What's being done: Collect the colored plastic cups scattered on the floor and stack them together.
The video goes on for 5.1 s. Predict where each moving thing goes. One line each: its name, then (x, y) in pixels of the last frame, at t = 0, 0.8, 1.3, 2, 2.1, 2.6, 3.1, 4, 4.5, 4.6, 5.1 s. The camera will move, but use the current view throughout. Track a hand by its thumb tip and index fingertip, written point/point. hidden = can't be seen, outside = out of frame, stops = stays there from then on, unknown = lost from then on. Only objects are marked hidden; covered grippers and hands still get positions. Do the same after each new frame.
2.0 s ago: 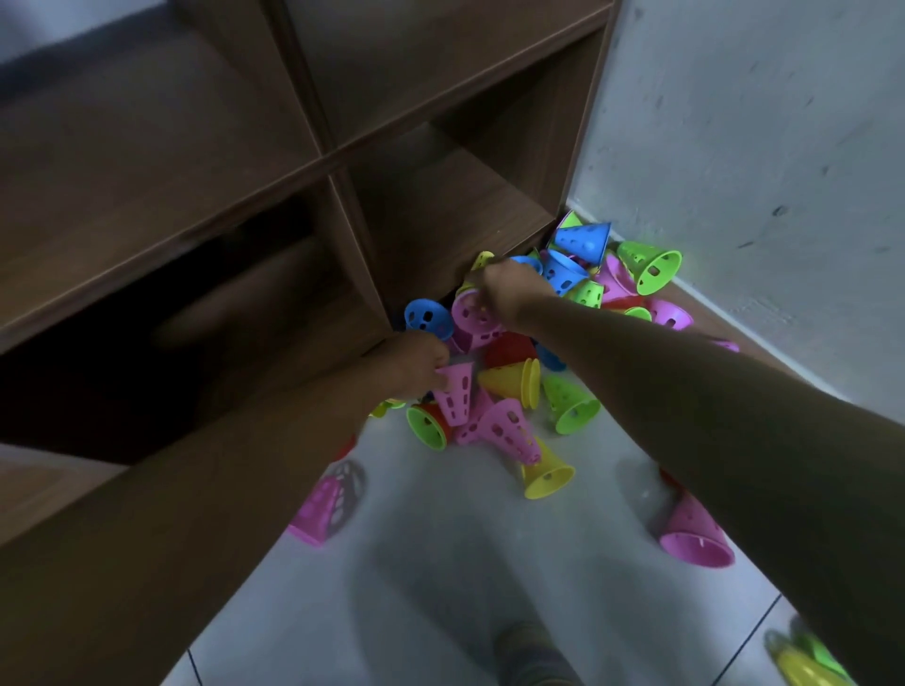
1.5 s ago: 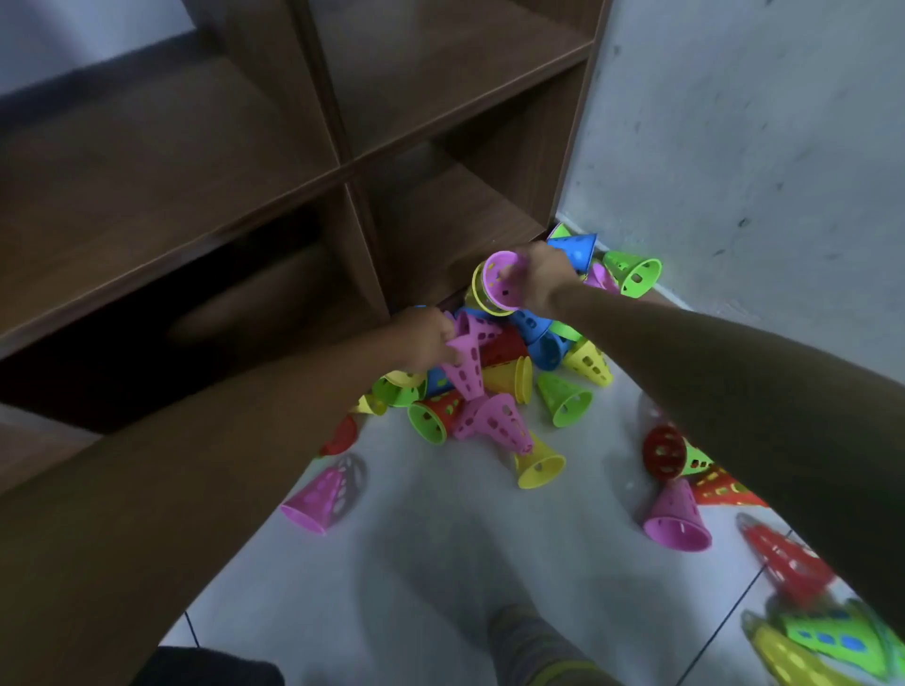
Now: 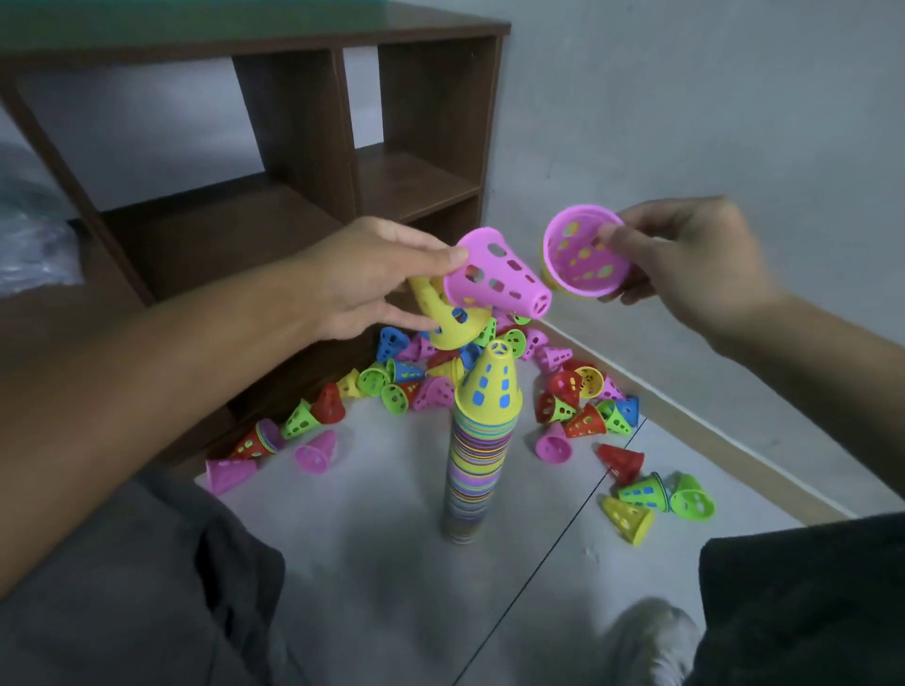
pink plastic cup: (493, 276) (509, 306) (509, 316) (496, 347) (492, 381) (492, 381) hidden hidden hidden hidden hidden
yellow plastic cup: (450, 317) (455, 329) (447, 337) (440, 367) (445, 367) (449, 330) (457, 327) (493, 372) (489, 390) stops
nested yellow and pink cups: (585, 252) (589, 318) (598, 329) (570, 311) (565, 308) (505, 299) (491, 373) hidden hidden hidden hidden
left hand: (466, 263)/(467, 274) (493, 281)/(489, 289) (490, 285)/(490, 295) (471, 329)/(464, 348) (468, 327)/(462, 348) (475, 283)/(469, 307) (475, 294)/(474, 301) (523, 346)/(538, 304) (679, 385)/(679, 367) (706, 412)/(707, 398) (659, 508)/(659, 481)
right hand: (605, 226)/(597, 241) (599, 295)/(592, 307) (613, 305)/(605, 316) (587, 300)/(595, 303) (584, 298)/(594, 302) (528, 321)/(549, 308) (506, 417)/(519, 390) (585, 380)/(577, 345) (679, 407)/(680, 380) (705, 420)/(706, 393) (747, 532)/(746, 493)

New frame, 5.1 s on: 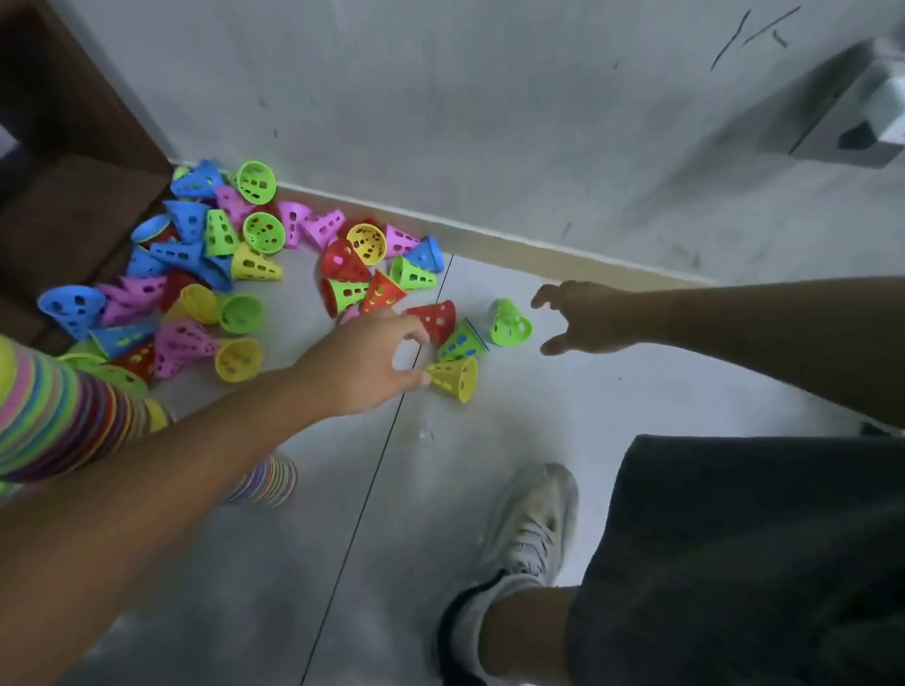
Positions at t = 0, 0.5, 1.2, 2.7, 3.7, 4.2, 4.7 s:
yellow plastic cup: (454, 378) (454, 378) (444, 374) outside outside outside outside
red plastic cup: (434, 321) (434, 321) (428, 325) outside outside outside outside
nested green and blue cups: (462, 342) (462, 342) (457, 340) outside outside outside outside
green plastic cup: (509, 324) (506, 324) (481, 312) outside outside outside outside
left hand: (428, 379)/(426, 343) (472, 375)/(444, 319) (441, 362)/(424, 343) outside unknown
right hand: (540, 348)/(536, 302) (502, 345)/(497, 299) (458, 339)/(466, 331) outside outside outside outside

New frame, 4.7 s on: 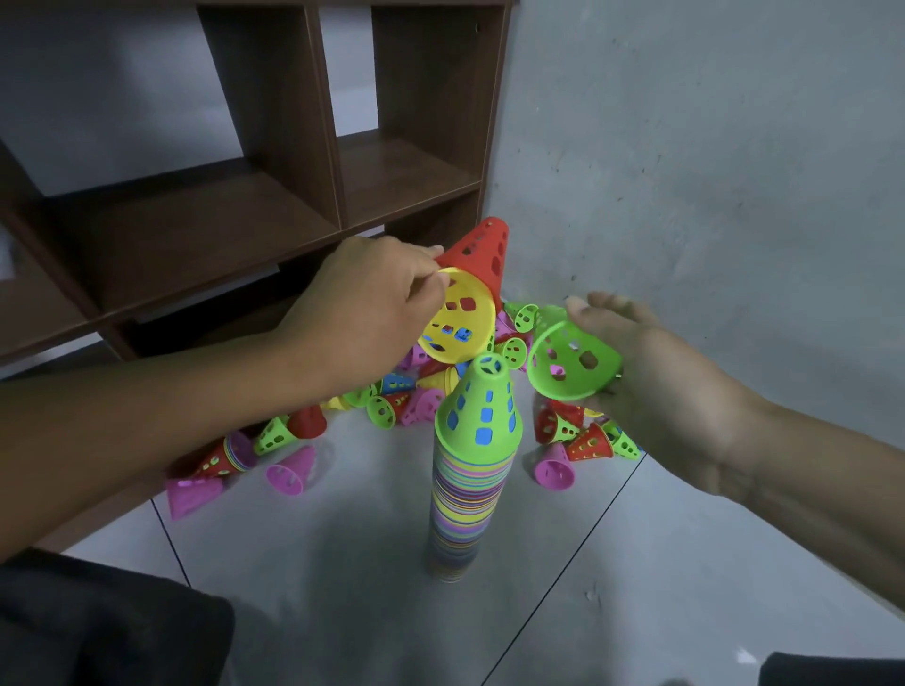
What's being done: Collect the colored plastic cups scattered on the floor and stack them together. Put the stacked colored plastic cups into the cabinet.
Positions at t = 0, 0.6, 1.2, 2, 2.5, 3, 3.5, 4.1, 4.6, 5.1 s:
tall stack of colored cups: (465, 488) (465, 488) (465, 488) (465, 488) (465, 488) (465, 488) (465, 488) (469, 477) (452, 457) (388, 459)
yellow plastic cup: (457, 315) (435, 280) (466, 294) (490, 244) (515, 248) (520, 287) hidden hidden hidden hidden
red plastic cup: (481, 255) (452, 226) (520, 243) (589, 245) (570, 252) (576, 259) (499, 381) (502, 405) (469, 386) (364, 392)
green plastic cup: (571, 356) (494, 369) (502, 410) (502, 410) (502, 410) (502, 410) (502, 410) hidden hidden hidden
left hand: (445, 261)/(423, 305) (423, 239)/(400, 279) (471, 241)/(450, 276) (474, 190)/(512, 202) (489, 211)/(519, 211) (498, 253)/(502, 236) (418, 323)/(426, 306) (534, 435)/(532, 370) (492, 417)/(499, 364) (391, 418)/(398, 366)
right hand: (565, 303)/(569, 295) (464, 437)/(490, 287) (554, 263)/(557, 234) (594, 235)/(563, 262) (580, 227)/(528, 253) (534, 294)/(561, 219) (499, 464)/(475, 295) (479, 553)/(493, 438) (421, 514)/(458, 473) (343, 523)/(384, 480)

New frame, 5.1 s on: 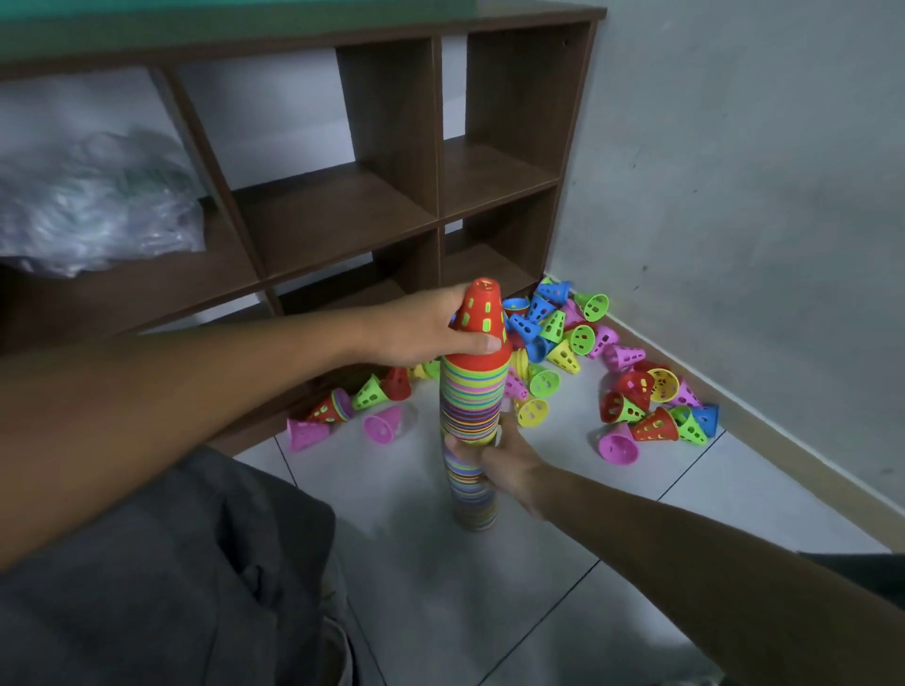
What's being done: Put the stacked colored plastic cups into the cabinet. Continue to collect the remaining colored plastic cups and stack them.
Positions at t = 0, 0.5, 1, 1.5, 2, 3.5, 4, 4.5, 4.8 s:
tall stack of colored cups: (472, 410) (358, 390) (256, 386) (186, 369) (229, 370) (156, 369) (176, 369) stops
red plastic cup: (481, 322) (346, 301) (250, 299) (144, 282) (182, 289) (85, 277) (125, 292) stops
left hand: (502, 340)/(506, 307) (372, 319)/(368, 295) (275, 318)/(268, 297) (178, 296)/(164, 289) (210, 299)/(196, 285) (131, 305)/(91, 273) (150, 243)/(124, 204) (277, 330)/(277, 317) (306, 366)/(305, 361)
right hand: (445, 441)/(475, 418) (324, 419)/(378, 391) (227, 412)/(277, 394) (179, 407)/(216, 378) (241, 437)/(263, 389) (198, 476)/(243, 430) (239, 461)/(273, 422) (360, 388)/(370, 365) (420, 366)/(420, 345)

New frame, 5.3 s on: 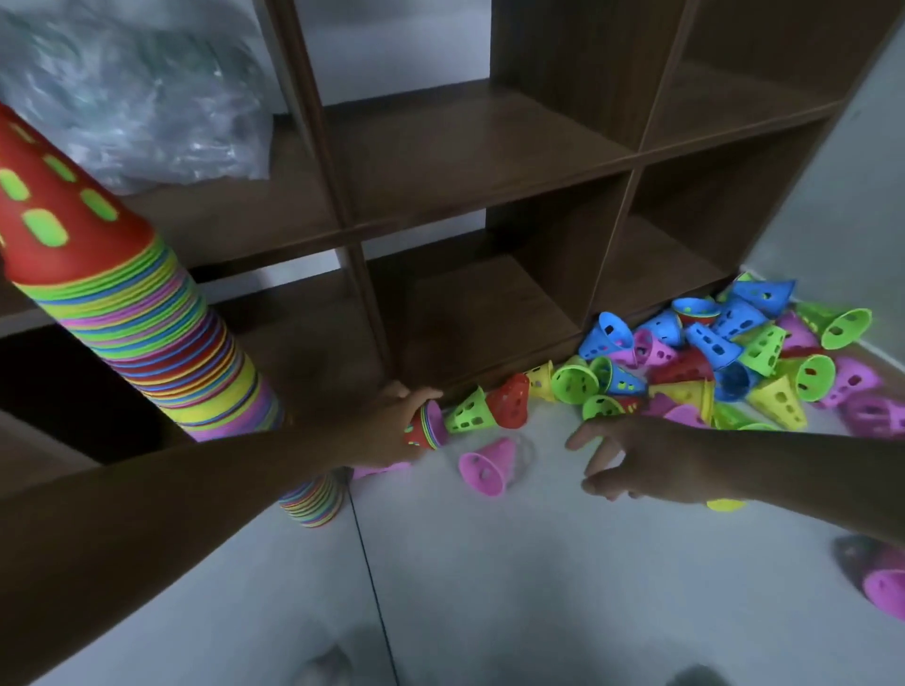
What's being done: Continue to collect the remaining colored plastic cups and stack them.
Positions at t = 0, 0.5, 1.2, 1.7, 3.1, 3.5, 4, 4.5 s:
pink plastic cup: (379, 468) (395, 466) (444, 531) (508, 521) (554, 586) (551, 554) stops
pink plastic cup: (488, 468) (485, 473) (509, 543) (565, 561) hidden hidden hidden hidden
short stack of green and pink cups: (431, 424) (431, 424) (431, 424) (431, 424) (431, 424) (431, 424) (428, 438) (485, 450)
yellow plastic cup: (725, 504) (725, 504) (725, 504) (725, 504) (725, 504) (725, 504) (725, 504) (716, 485)
left hand: (427, 453)/(437, 390) (388, 471)/(414, 410) (455, 548)/(445, 498) (486, 509)/(485, 506) (484, 542)/(496, 514) (437, 458)/(446, 420) (410, 473)/(415, 452) (477, 452)/(475, 444)
right hand: (583, 487)/(568, 454) (489, 495)/(468, 430) (494, 553)/(498, 538) (547, 581)/(570, 523) (543, 608)/(562, 554) (542, 556)/(556, 519) (621, 484)/(628, 459) (699, 497)/(721, 449)

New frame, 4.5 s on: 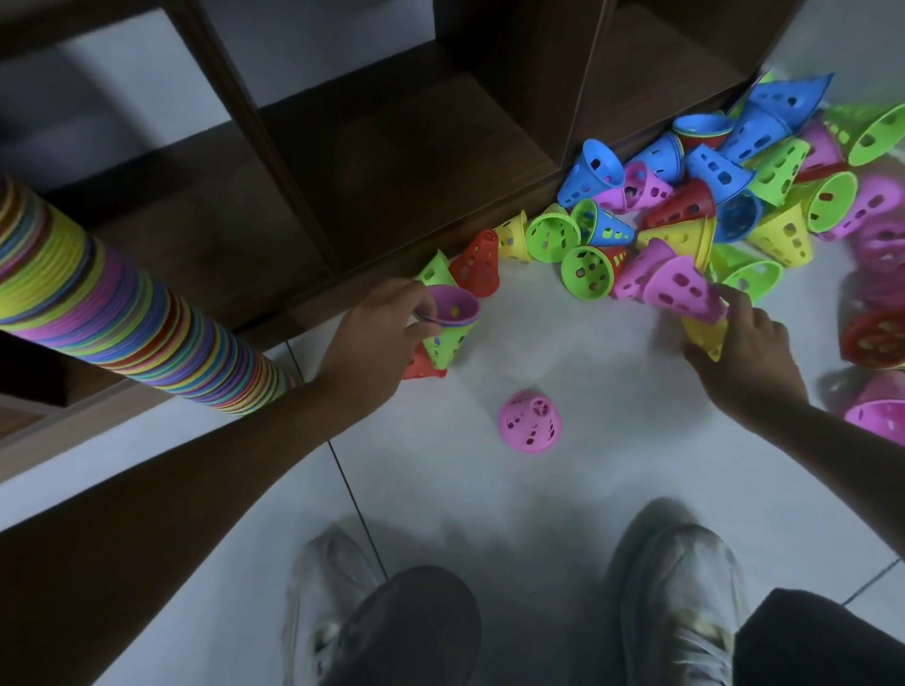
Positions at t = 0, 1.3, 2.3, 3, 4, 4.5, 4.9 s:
short stack of green and pink cups: (447, 321) (521, 432) hidden hidden hidden hidden hidden
red plastic cup: (421, 365) (421, 365) (421, 365) (471, 292) (503, 406) (487, 475) (485, 465)
yellow plastic cup: (706, 334) (548, 388) (520, 422) stops
green plastic cup: (436, 270) (436, 270) (436, 270) (456, 270) (482, 315) (464, 341) (464, 344)
pair of pink plastic cups: (669, 281) (669, 281) (669, 281) (642, 277) (644, 351) (599, 420) (564, 437)
left hand: (436, 324)/(432, 315) (500, 423)/(490, 421) (440, 346)/(432, 262) (464, 320)/(465, 283) (504, 344)/(480, 321) (464, 346)/(461, 359) (458, 355)/(462, 364)
right hand: (686, 348)/(715, 294) (533, 398)/(561, 354) (596, 320)/(610, 301) (629, 306)/(639, 274) (631, 355)/(654, 321) (623, 404)/(575, 391) (572, 417)/(546, 407)

